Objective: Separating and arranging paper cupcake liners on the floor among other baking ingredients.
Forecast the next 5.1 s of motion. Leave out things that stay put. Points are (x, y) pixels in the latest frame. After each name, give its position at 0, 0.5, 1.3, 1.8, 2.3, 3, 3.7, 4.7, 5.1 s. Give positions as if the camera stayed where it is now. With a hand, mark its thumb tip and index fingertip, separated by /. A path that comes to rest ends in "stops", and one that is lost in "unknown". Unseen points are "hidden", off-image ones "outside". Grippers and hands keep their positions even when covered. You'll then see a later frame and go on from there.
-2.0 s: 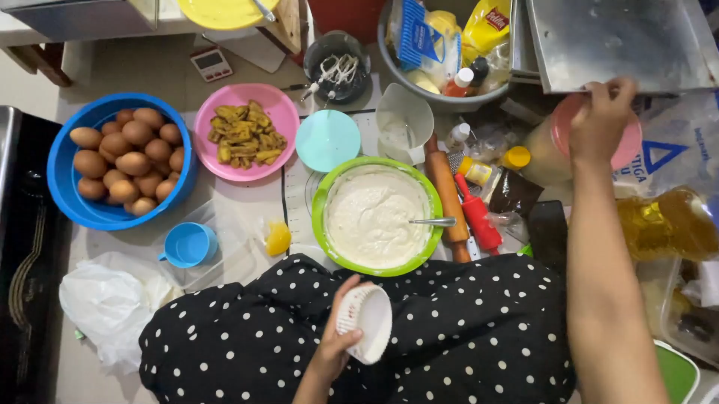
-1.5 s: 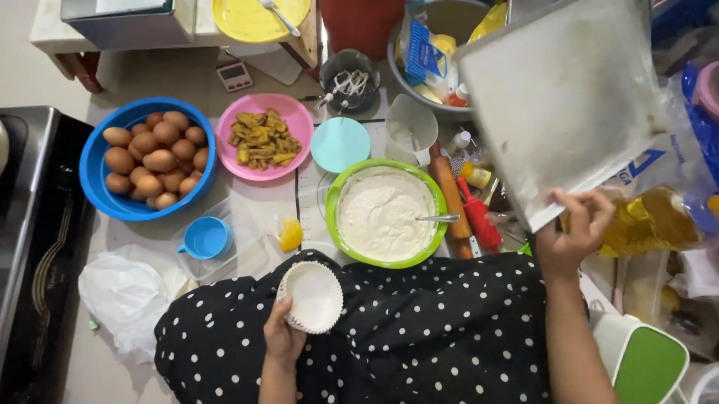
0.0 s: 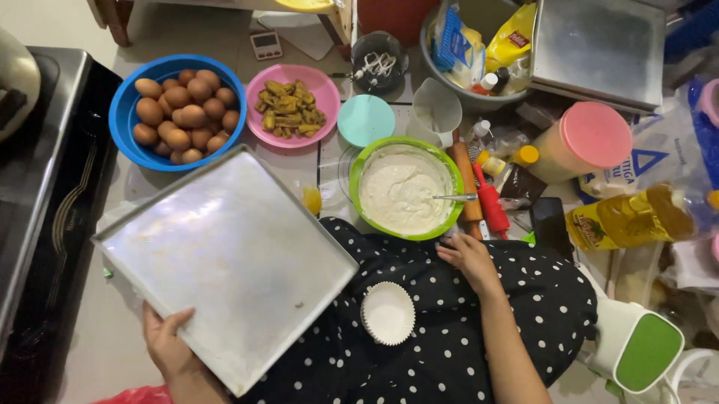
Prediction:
square metal baking tray: (228, 267) (236, 251) (251, 260) (262, 245) (281, 238) (285, 217) (369, 175) (352, 192) (339, 203)
small bag of yellow margarine: (311, 201) (311, 201) (313, 193) (567, 221) (587, 188) (555, 189) stops
small blue plastic cup: (225, 196) (225, 196) (225, 196) (225, 196) (225, 196) (225, 196) (225, 196) (271, 197) (212, 186)
clear rectangular plastic container: hidden hidden hidden hidden hidden hidden (240, 201) (263, 206) (251, 209)
left hand: (186, 319)/(158, 284) (188, 299)/(166, 263) (188, 297)/(181, 264) (210, 288)/(203, 260) (232, 272)/(224, 244) (237, 231)/(227, 212) (253, 218)/(253, 208) (284, 218)/(254, 178) (239, 194)/(186, 180)
right hand: (457, 237)/(449, 236) (458, 225)/(454, 226) (305, 192)/(318, 194) (557, 232)/(570, 219) (586, 196)/(615, 188) (377, 246)/(372, 243) (442, 228)/(434, 221) (424, 239)/(417, 231) (412, 244)/(405, 236)

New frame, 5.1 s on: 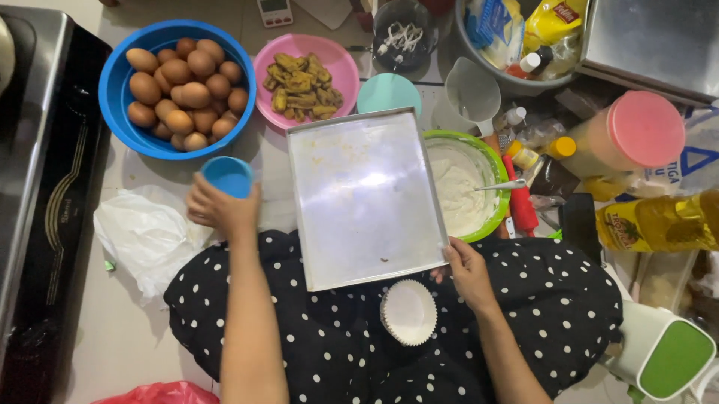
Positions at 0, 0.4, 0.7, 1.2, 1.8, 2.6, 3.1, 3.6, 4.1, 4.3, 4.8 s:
square metal baking tray: (367, 199) (325, 204) (322, 173) (317, 174) (310, 180) (314, 193) (435, 137) (653, 136) (672, 90) stops
stack of paper cupcake liners: (409, 313) (409, 313) (409, 313) (409, 313) (409, 313) (409, 313) (409, 313) (409, 313) (409, 313) (409, 313) (399, 294)
small blue plastic cup: (227, 178) (184, 183) stops
clear rectangular plastic container: (270, 204) hidden hidden hidden hidden hidden (292, 187) (136, 238) (127, 319) (111, 310) (111, 310)
left hand: (256, 187)/(198, 172) (212, 178)/(185, 185) (251, 196)/(248, 197) (247, 208)/(250, 198) (237, 224)/(240, 228) (245, 229)/(254, 239) (264, 214)/(266, 221) (163, 290)/(149, 306) (135, 283)/(143, 281) (171, 263)/(174, 262) (379, 269)/(375, 251)
right hand: (449, 247)/(440, 236) (403, 247)/(396, 237) (385, 230)/(380, 222) (374, 236)/(381, 218) (372, 240)/(374, 231) (385, 237)/(386, 236) (493, 228)/(498, 232) (620, 236)/(634, 242) (640, 183)/(648, 180) (556, 202)/(564, 202) (411, 275)/(409, 262)

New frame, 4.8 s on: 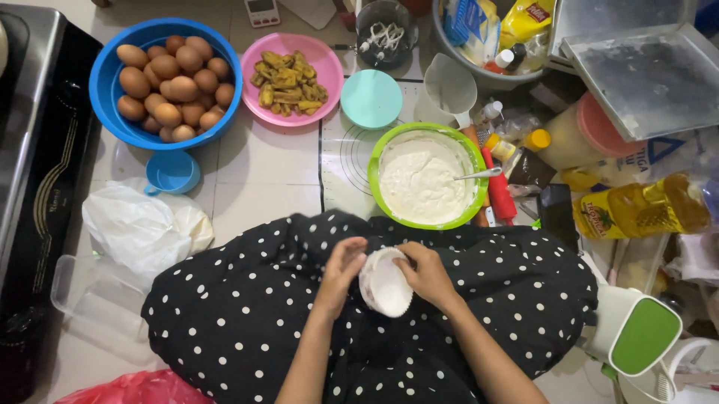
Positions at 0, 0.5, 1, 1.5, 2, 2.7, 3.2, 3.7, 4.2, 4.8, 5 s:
stack of paper cupcake liners: (385, 282) (370, 270) (373, 273) (349, 250) (278, 223) (313, 230) (268, 227) (238, 191) stops
white paper cupcake liner: hidden hidden hidden hidden (314, 161) (301, 178) stops
white paper cupcake liner: hidden hidden hidden hidden hidden hidden (329, 210) (337, 201) (333, 236) (339, 243) (339, 244)
left hand: (365, 256)/(361, 239) (362, 264)/(364, 231) (374, 279)/(368, 235) (363, 250)/(344, 219) (282, 224)/(264, 214) (325, 241)/(319, 204) (280, 230)/(256, 222) (232, 223)/(225, 241) (345, 251)/(320, 202) (329, 263)/(333, 204) (327, 263)/(333, 204)
right hand: (397, 262)/(395, 250) (366, 282)/(367, 261) (367, 288)/(369, 266) (359, 253)/(358, 248) (333, 180)/(330, 178) (322, 237)/(321, 234) (349, 205)/(346, 201) (347, 217)/(344, 214) (342, 242)/(340, 237) (330, 257)/(332, 245) (330, 257)/(332, 245)

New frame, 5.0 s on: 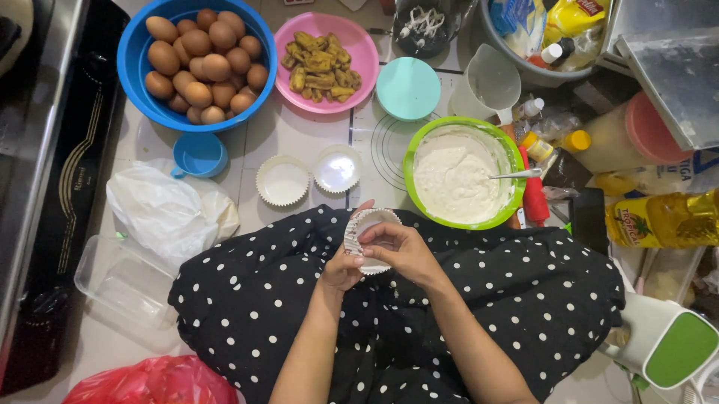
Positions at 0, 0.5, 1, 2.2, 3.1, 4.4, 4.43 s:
white paper cupcake liner: (337, 169) (337, 169) (337, 169) (320, 177) (352, 167) stops
white paper cupcake liner: (373, 240) (358, 229) (375, 229) (392, 199) (369, 236) (357, 228) (355, 227)
left hand: (362, 260)/(368, 199) (328, 242)/(339, 206) (339, 220)/(342, 202) (321, 198)/(321, 195) (391, 262)/(351, 198) (329, 239)/(336, 209) (327, 238)/(334, 208)
right hand: (363, 253)/(364, 241) (393, 221)/(398, 202) (401, 222)/(401, 215) (417, 207)/(420, 201) (382, 241)/(379, 237) (415, 244)/(401, 235) (414, 244)/(404, 233)

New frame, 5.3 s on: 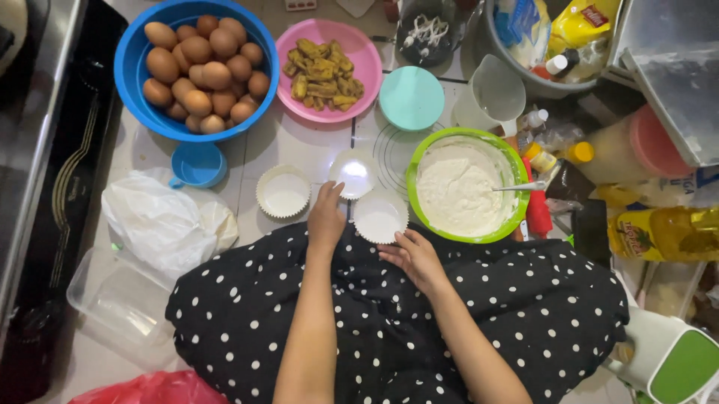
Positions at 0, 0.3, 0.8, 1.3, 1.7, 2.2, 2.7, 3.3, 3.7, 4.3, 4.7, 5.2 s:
stack of paper cupcake liners: (283, 192) (283, 192) (270, 183) (340, 245) (349, 245) (375, 255) (378, 267) (371, 259) (308, 229) (279, 217) (277, 215) (272, 206)
white paper cupcake liner: (354, 175) (327, 163) (286, 144) stops
white paper cupcake liner: (380, 215) (375, 184) (386, 163) stops
white paper cupcake liner: hidden hidden hidden hidden hidden hidden hidden hidden (383, 213) (366, 203) (344, 192) (365, 223)
left hand: (334, 208)/(342, 184) (325, 195)/(328, 185) (286, 204)/(287, 199) (342, 238)/(347, 228) (339, 228)/(331, 216) (388, 274)/(366, 205) (378, 288)/(378, 213) (385, 265)/(369, 217) (299, 216)/(282, 206) (255, 210)/(260, 204) (253, 211)/(257, 206) (377, 243)/(338, 194)
right hand: (399, 232)/(403, 230) (393, 214)/(400, 216) (369, 207)/(372, 202) (375, 249)/(368, 248) (350, 272)/(353, 269) (376, 257)/(373, 255) (372, 274)/(376, 263) (381, 256)/(379, 251) (398, 228)/(391, 221) (389, 221)/(381, 215) (365, 213)/(358, 212) (378, 236)/(374, 229)

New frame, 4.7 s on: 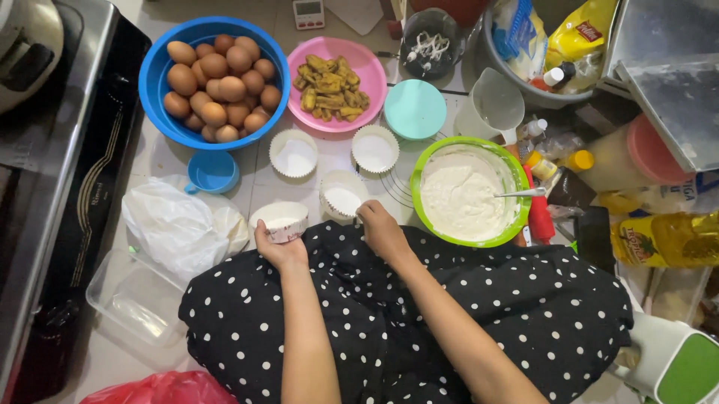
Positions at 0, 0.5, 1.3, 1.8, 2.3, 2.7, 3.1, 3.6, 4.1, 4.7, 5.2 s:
stack of paper cupcake liners: (280, 222) (275, 212) (275, 212) (275, 212) (275, 212) (301, 228) (366, 249) (391, 249) stops
white paper cupcake liner: (344, 196) (365, 225) (385, 231) (358, 210) (337, 197) stops
left hand: (257, 218)/(261, 214) (377, 246)/(339, 199) (370, 244)/(367, 211) (347, 216)/(332, 203) (309, 229)/(302, 219) (302, 225)/(310, 221) (358, 242)/(361, 220) (399, 267)/(385, 211) (390, 261)/(386, 211) (383, 259)/(383, 210) (390, 256)/(384, 215)
right hand: (365, 217)/(359, 217) (378, 239)/(374, 233) (382, 243)/(379, 234) (382, 242)/(379, 234) (387, 247)/(384, 239) (385, 252)/(385, 235) (376, 270)/(376, 260) (387, 244)/(390, 239) (386, 252)/(385, 238) (387, 251)/(385, 240) (394, 251)/(389, 247)

